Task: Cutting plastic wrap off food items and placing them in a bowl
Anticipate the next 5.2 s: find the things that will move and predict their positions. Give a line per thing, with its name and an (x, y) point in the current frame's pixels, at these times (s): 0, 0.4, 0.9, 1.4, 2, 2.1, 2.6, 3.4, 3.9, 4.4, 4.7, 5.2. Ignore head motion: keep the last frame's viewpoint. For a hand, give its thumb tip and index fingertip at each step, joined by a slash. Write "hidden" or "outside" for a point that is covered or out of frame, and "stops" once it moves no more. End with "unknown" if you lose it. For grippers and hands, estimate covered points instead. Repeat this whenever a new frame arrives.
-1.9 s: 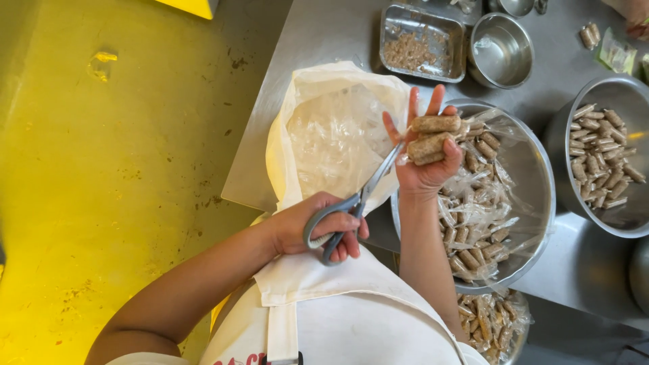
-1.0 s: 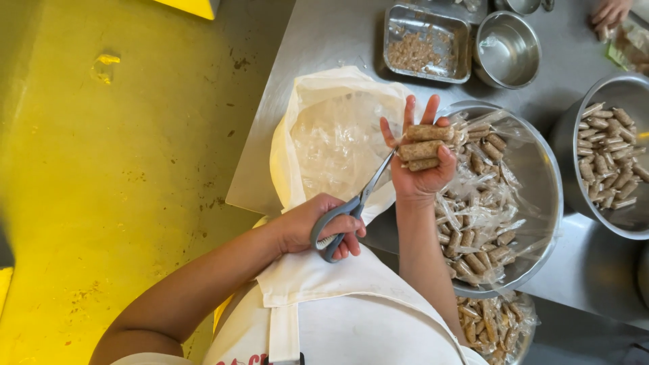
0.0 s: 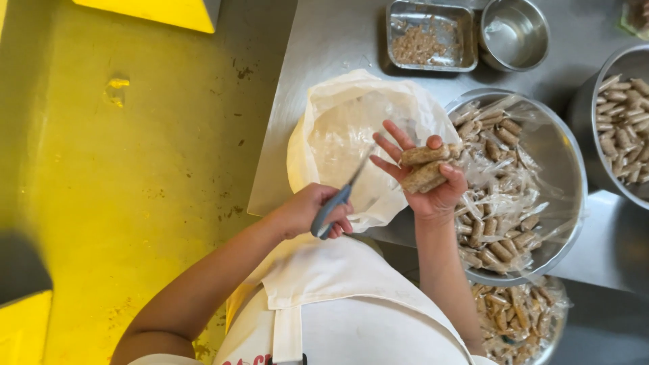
grey-handled scissors: (343, 195) (345, 188) (357, 156) (340, 160) (390, 184) (371, 191) (328, 202) (353, 208) (380, 211) (391, 214) stops
bunch of brown wrapped rolls: (427, 167) (442, 176) outside hidden hidden hidden hidden hidden hidden hidden hidden hidden
single brown wrapped roll: hidden hidden hidden (633, 156) (472, 133) (449, 137) (384, 162) hidden hidden hidden hidden hidden
bunch of brown wrapped rolls: hidden hidden hidden hidden hidden hidden hidden hidden hidden (497, 232) (597, 232) (550, 231)
left hand: (351, 212)/(350, 215) (353, 210)/(351, 210) (370, 169)/(367, 172) (355, 172)/(353, 179) (397, 213)/(389, 193) (379, 223)/(366, 201) (330, 234)/(330, 224) (361, 231)/(356, 228) (385, 235)/(381, 229) (394, 239)/(390, 233) (393, 235)/(389, 232) (396, 240)/(389, 233)
right hand: (447, 171)/(439, 147) (453, 171)/(438, 151) outside (628, 159)/(632, 169) (472, 141)/(484, 124) (448, 147)/(459, 130) (382, 170)/(396, 158) (492, 233)/(490, 232) (441, 203)/(444, 188) (501, 228)/(506, 236) (577, 230)/(591, 222) (529, 249)/(548, 228)

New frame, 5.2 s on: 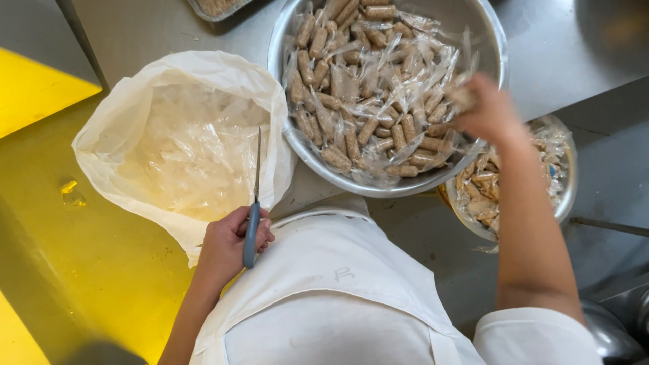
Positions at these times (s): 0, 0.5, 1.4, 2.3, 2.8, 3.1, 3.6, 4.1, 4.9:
grey-handled scissors: (256, 203) (246, 206) (238, 214) (215, 228) (214, 234) (212, 239) (144, 238) (225, 218) (219, 214)
bunch of brown wrapped rolls: (461, 97) (422, 112) (282, 112) (247, 127) (227, 163) (234, 158) (192, 84) (217, 79) (228, 91)
left hand: (271, 225)/(268, 219) (263, 226)/(261, 220) (246, 246)/(236, 241) (222, 258)/(225, 252) (218, 267)/(227, 261) (222, 266)/(231, 264) (165, 263)/(183, 252) (241, 243)/(257, 244) (234, 240)/(248, 235)
right hand: (449, 130)/(459, 95) (412, 134)/(426, 112) (288, 158)/(268, 106) (260, 150)/(230, 109) (250, 140)/(176, 127) (253, 141)/(193, 125) (187, 104)/(182, 82) (206, 69)/(199, 57) (219, 85)/(215, 73)

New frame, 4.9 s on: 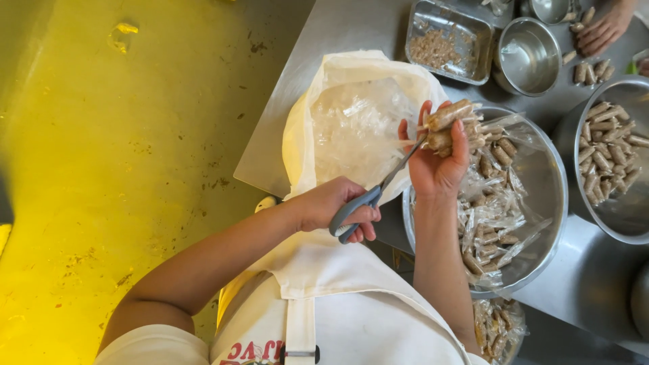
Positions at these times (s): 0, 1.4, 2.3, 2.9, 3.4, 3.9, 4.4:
grey-handled scissors: (377, 191) (372, 190) (365, 193) (359, 196) (345, 185) (343, 187) (337, 181)
bunch of brown wrapped rolls: (449, 127) (427, 137) (442, 128) (435, 133) (426, 148) (404, 164) outside
left hand: (377, 218)/(377, 222) (372, 217)/(373, 219) (367, 217)/(368, 221) (359, 220)/(359, 221) (336, 210)/(324, 202) (335, 215)/(329, 210) (337, 203)/(336, 206)
right hand: (457, 121)/(449, 109) (441, 131)/(427, 128) (453, 121)/(442, 118) (446, 127)/(437, 122) (400, 154)/(426, 135) (394, 171)/(410, 153) (637, 177)/outside

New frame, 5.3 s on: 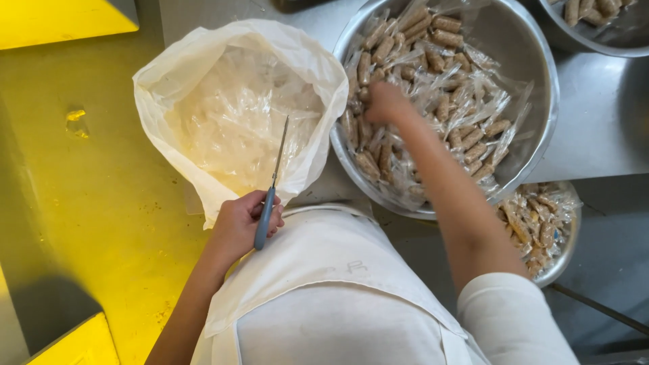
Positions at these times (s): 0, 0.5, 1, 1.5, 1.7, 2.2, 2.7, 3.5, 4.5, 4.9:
grey-handled scissors: (272, 189) (272, 192) (277, 189) (274, 181) (278, 175) (281, 182) (277, 188) (284, 182) (283, 185) (287, 191)
bunch of brown wrapped rolls: (365, 96) (389, 146) (405, 123) (445, 127) (538, 61) (442, 92) (451, 104) (429, 87) (449, 87) (438, 62)
left hand: (285, 213)/(281, 206) (283, 216)/(280, 208) (286, 214)/(282, 206) (284, 206)/(281, 197) (286, 203)/(285, 194) (291, 205)/(287, 195) (286, 212)/(279, 199) (293, 205)/(286, 193) (292, 206)/(286, 193) (294, 218)/(290, 198)
right hand: (368, 123)/(373, 111) (378, 161)/(395, 145) (406, 144)/(413, 127) (428, 153)/(442, 128) (502, 78)/(528, 56) (430, 110)/(455, 86) (457, 122)/(461, 97) (432, 99)/(429, 88) (441, 99)/(465, 78) (419, 85)/(436, 46)

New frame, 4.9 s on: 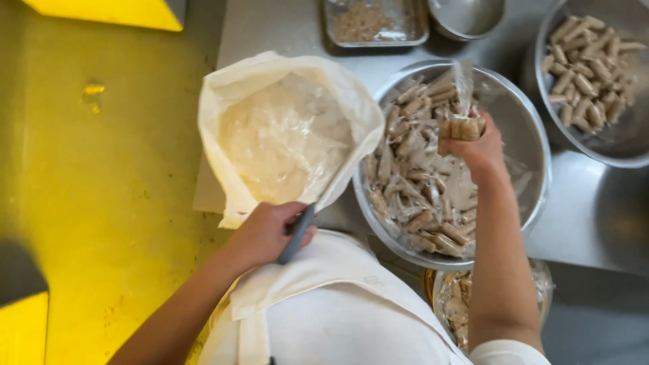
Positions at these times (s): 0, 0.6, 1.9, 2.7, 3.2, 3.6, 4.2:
grey-handled scissors: (312, 207) (291, 206) (263, 209) (244, 196) (300, 217) (294, 211) (290, 212)
bunch of brown wrapped rolls: (461, 129) (357, 138) (326, 139) (340, 120) (355, 99) (360, 107) (362, 111)
left hand: (314, 233)/(312, 214) (288, 237)/(277, 229) (262, 239)/(266, 239) (250, 223)/(256, 227) (305, 244)/(312, 248) (299, 237)/(310, 243) (296, 233)/(305, 240)
right hand: (442, 144)/(462, 116) (347, 177)/(342, 120) (338, 141)/(320, 108) (330, 131)/(326, 108) (350, 92)/(345, 75) (356, 97)/(352, 81) (363, 101)/(359, 86)

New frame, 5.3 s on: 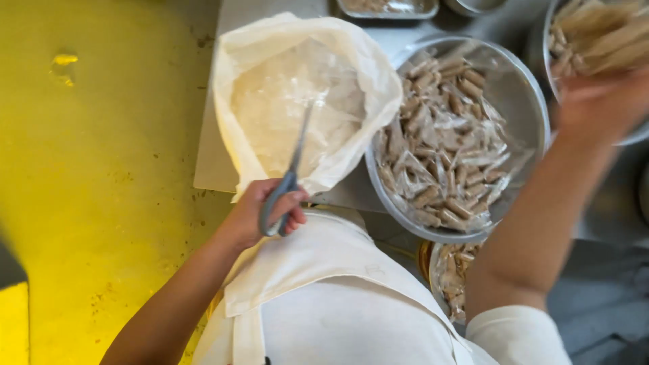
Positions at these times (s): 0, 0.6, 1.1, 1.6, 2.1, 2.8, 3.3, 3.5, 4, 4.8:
grey-handled scissors: (291, 176) (299, 167) (305, 163) (302, 166) (352, 165) (436, 175) (307, 107) (302, 112) (302, 129) (338, 174)
bunch of brown wrapped rolls: hidden hidden (442, 155) (451, 168) (473, 165) (408, 182) (425, 150) (420, 151) (435, 168) (502, 130)
left hand: (304, 194)/(306, 202) (310, 186)/(312, 190) (316, 181)/(319, 185) (312, 184)/(315, 187) (363, 193)/(364, 156) (405, 151)/(426, 138) (292, 131)/(297, 97) (309, 140)/(293, 114) (314, 152)/(298, 128) (344, 214)/(339, 182)
right hand: outside/(625, 9) (444, 180)/(455, 178) (442, 160)/(454, 155) (448, 173)/(457, 160) (468, 182)/(459, 131) (420, 190)/(394, 154) (420, 164)/(427, 147) (419, 162)/(419, 149) (429, 172)/(450, 165) (502, 132)/(494, 112)

